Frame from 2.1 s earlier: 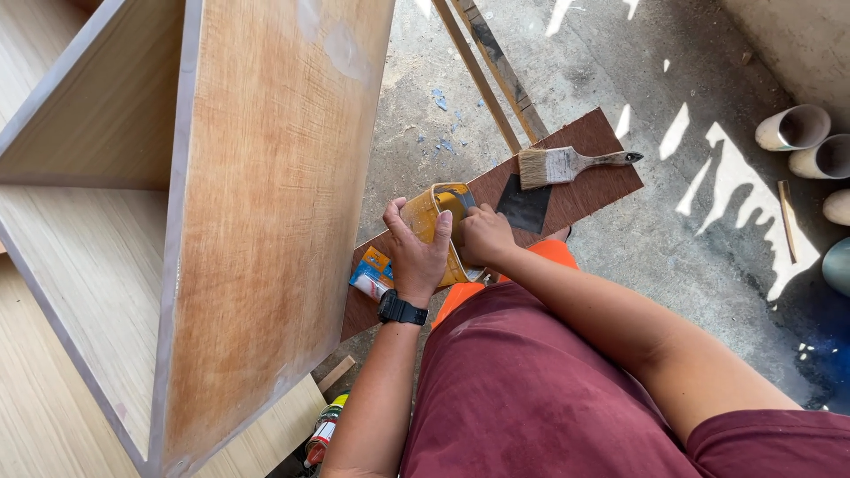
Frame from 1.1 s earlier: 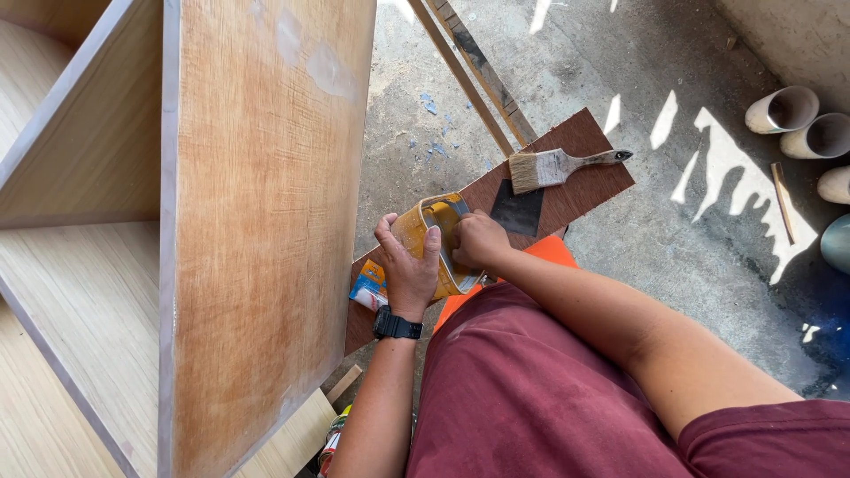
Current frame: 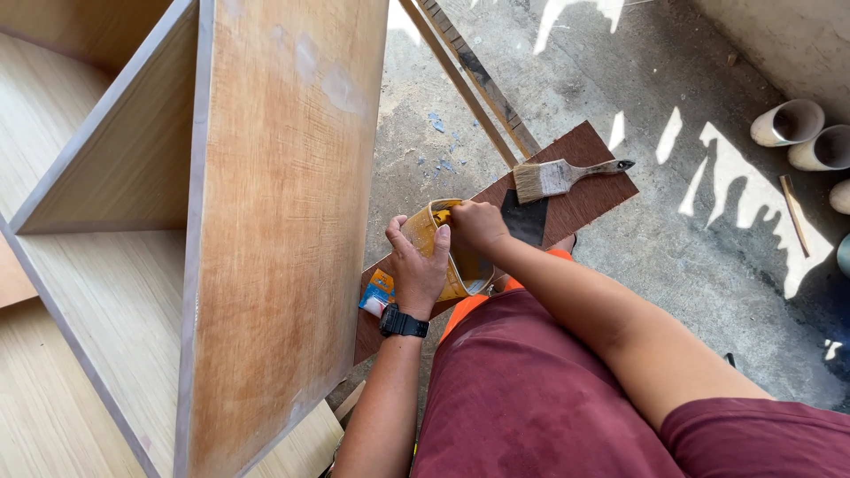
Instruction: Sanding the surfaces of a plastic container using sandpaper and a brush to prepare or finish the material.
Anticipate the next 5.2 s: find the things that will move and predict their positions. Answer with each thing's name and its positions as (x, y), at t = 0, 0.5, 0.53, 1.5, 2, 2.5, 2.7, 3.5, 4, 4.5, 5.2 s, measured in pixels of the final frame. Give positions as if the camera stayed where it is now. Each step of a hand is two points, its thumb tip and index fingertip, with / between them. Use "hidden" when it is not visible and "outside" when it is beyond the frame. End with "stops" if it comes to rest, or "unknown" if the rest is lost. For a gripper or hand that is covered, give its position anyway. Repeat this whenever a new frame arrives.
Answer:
yellow plastic container: (448, 248) (446, 249) (446, 250) (445, 250) (430, 244) (429, 231) (428, 236) (428, 239) (442, 246) stops
black square sanding sheet: (525, 216) (525, 216) (525, 216) (525, 216) (525, 216) (507, 213) (504, 209) (500, 226) (477, 225) (470, 226) (470, 226)
left hand: (447, 228)/(408, 218) (433, 227)/(397, 221) (433, 227)/(397, 221) (436, 229)/(400, 223) (440, 223)/(394, 204) (440, 209)/(396, 187) (443, 218)/(397, 190) (445, 225)/(403, 192) (457, 232)/(418, 197) stops
right hand: (450, 223)/(459, 219) (462, 161)/(459, 168) (460, 161)/(457, 167) (457, 157)/(455, 170) (466, 181)/(465, 185) (504, 243)/(502, 207) (505, 244)/(504, 202) (505, 233)/(513, 200) (475, 222)/(487, 203) (465, 222)/(474, 206) (463, 224)/(478, 206)

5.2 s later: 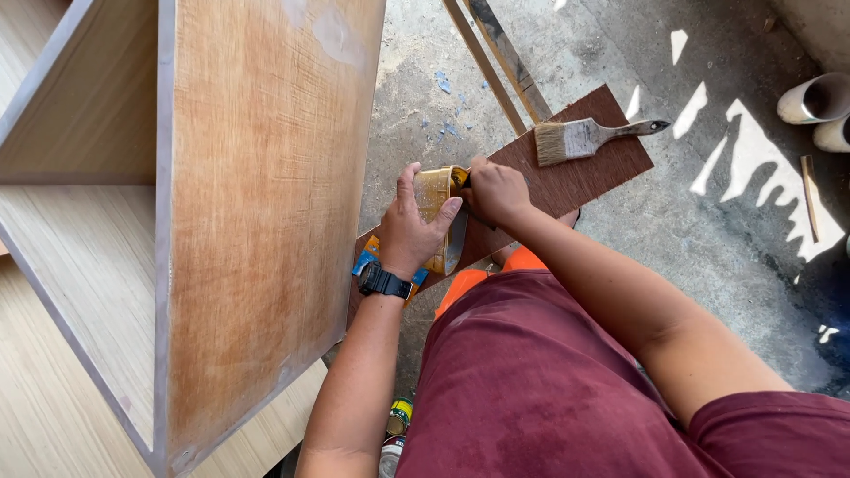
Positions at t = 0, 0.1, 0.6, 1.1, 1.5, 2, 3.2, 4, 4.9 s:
black square sanding sheet: (470, 199) (471, 203) (471, 201) (467, 218) (471, 209) (473, 211) (513, 186) stops
right hand: (464, 195)/(481, 177) (464, 198)/(482, 181) (468, 199)/(480, 181) (464, 223)/(475, 201) (468, 210)/(480, 187) (468, 211)/(477, 189) (460, 246)/(466, 255) (464, 204)/(461, 201) (454, 222)/(457, 223)

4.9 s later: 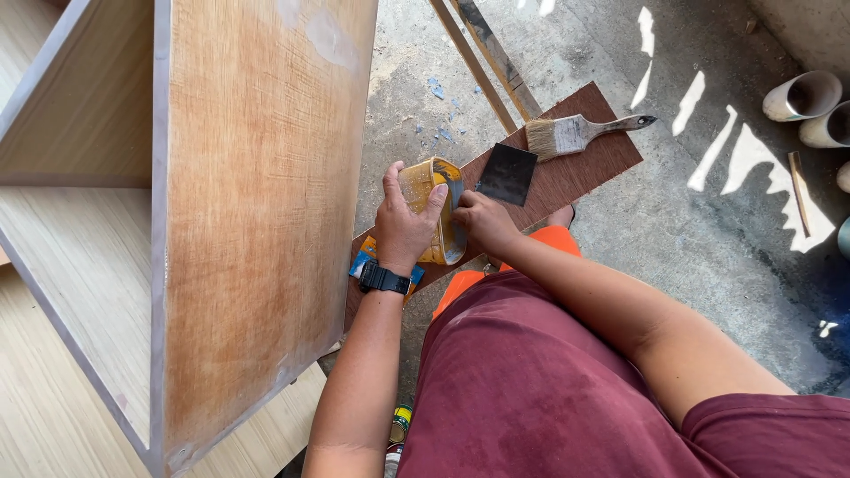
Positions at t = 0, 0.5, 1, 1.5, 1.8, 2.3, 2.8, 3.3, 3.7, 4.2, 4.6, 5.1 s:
left hand: (443, 185)/(399, 163) (444, 185)/(400, 161) (442, 187)/(400, 164) (444, 185)/(400, 163) (444, 186)/(400, 162) (440, 183)/(395, 162) (433, 177)/(390, 165) (414, 178)/(374, 185) (426, 186)/(382, 196) (426, 188)/(385, 195) (416, 186)/(377, 196) (407, 179)/(371, 193)
right hand: (450, 220)/(452, 220) (448, 222)/(455, 225) (456, 215)/(455, 212) (450, 221)/(452, 216) (449, 211)/(451, 209) (462, 173)/(466, 169) (467, 125)/(479, 121) (445, 178)/(452, 175) (435, 203)/(437, 205) (433, 194)/(434, 198) (444, 191)/(446, 188) (444, 157)/(454, 147)

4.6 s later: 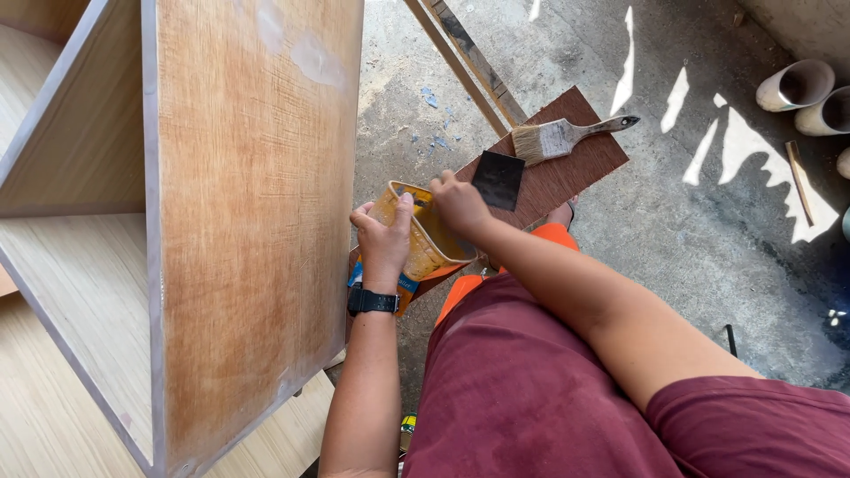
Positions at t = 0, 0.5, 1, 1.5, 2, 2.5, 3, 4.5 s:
yellow plastic container: (422, 231) (420, 226) (410, 224) (412, 220) (412, 218) (411, 223) (417, 228) (420, 228)
left hand: (409, 196)/(372, 208) (399, 190)/(366, 205) (393, 180)/(363, 199) (381, 177)/(358, 200) (382, 173)/(358, 197) (378, 183)/(357, 201) (407, 189)/(372, 202) (412, 191)/(375, 202)
right hand: (440, 198)/(442, 195) (438, 166)/(447, 155) (422, 208)/(427, 198) (434, 185)/(439, 177) (427, 199)/(427, 201) (434, 187)/(437, 175) (424, 204)/(427, 205) (428, 202)/(434, 200)

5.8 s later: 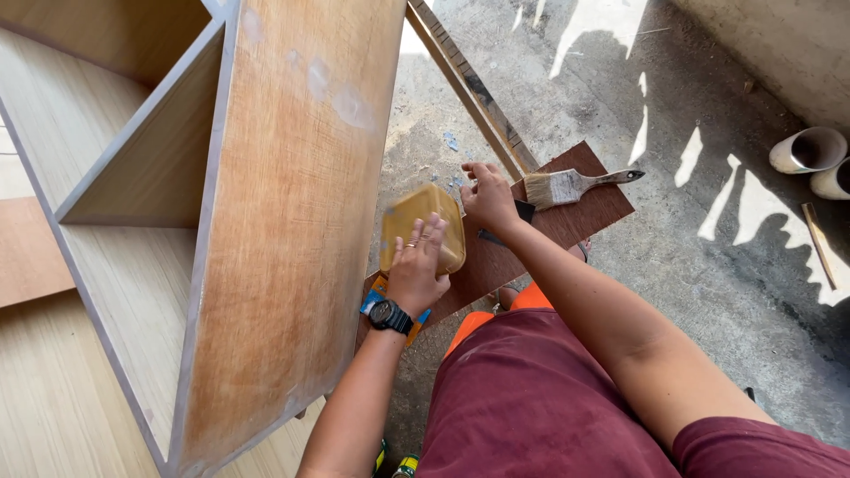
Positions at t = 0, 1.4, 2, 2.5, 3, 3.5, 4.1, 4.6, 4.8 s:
yellow plastic container: (422, 228) (413, 196) (391, 210) (424, 266) (419, 260) (421, 260) (418, 255) (425, 254) (425, 254)
left hand: (438, 279)/(444, 221) (439, 239)/(450, 218) (377, 233)/(334, 220) (411, 257)/(381, 237) (421, 238)/(387, 218) (419, 241)/(387, 219) (399, 253)/(371, 221) (427, 258)/(392, 224) (430, 256)/(392, 224)
right hand: (464, 188)/(463, 169) (452, 136)/(439, 160) (454, 181)/(463, 183) (448, 241)/(447, 242) (439, 261)/(444, 263) (430, 258)/(437, 246) (483, 182)/(472, 161) (451, 263)/(451, 253) (448, 258)/(451, 256)

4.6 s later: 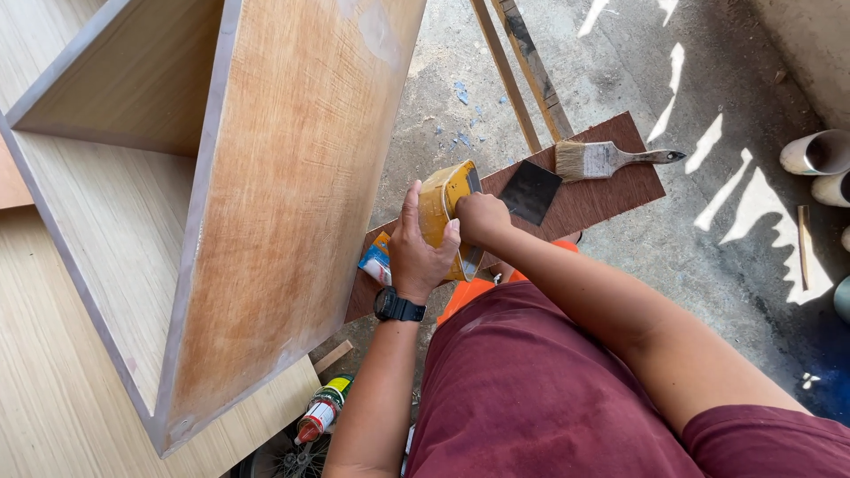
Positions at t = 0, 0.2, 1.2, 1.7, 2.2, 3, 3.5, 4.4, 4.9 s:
yellow plastic container: (449, 219) (448, 219) (438, 210) (437, 220) (436, 216) (447, 181) (410, 163) (396, 176) (380, 178)
black square sanding sheet: (530, 193) (530, 193) (530, 193) (530, 193) (530, 193) (530, 193) (502, 205) (459, 195) (430, 194)
left hand: (451, 224)/(416, 181) (454, 222)/(415, 181) (421, 201)/(387, 170) (412, 223)/(385, 179) (424, 210)/(395, 168) (454, 239)/(473, 191) (431, 220)/(384, 163) (422, 224)/(361, 171) (411, 225)/(345, 175)
right hand: (462, 228)/(462, 218) (459, 223)/(461, 220) (466, 193)/(470, 181) (500, 135)/(527, 102) (446, 210)/(451, 212) (522, 142)/(517, 144) (524, 206)/(518, 151) (498, 215)/(483, 200) (470, 203)/(454, 185)

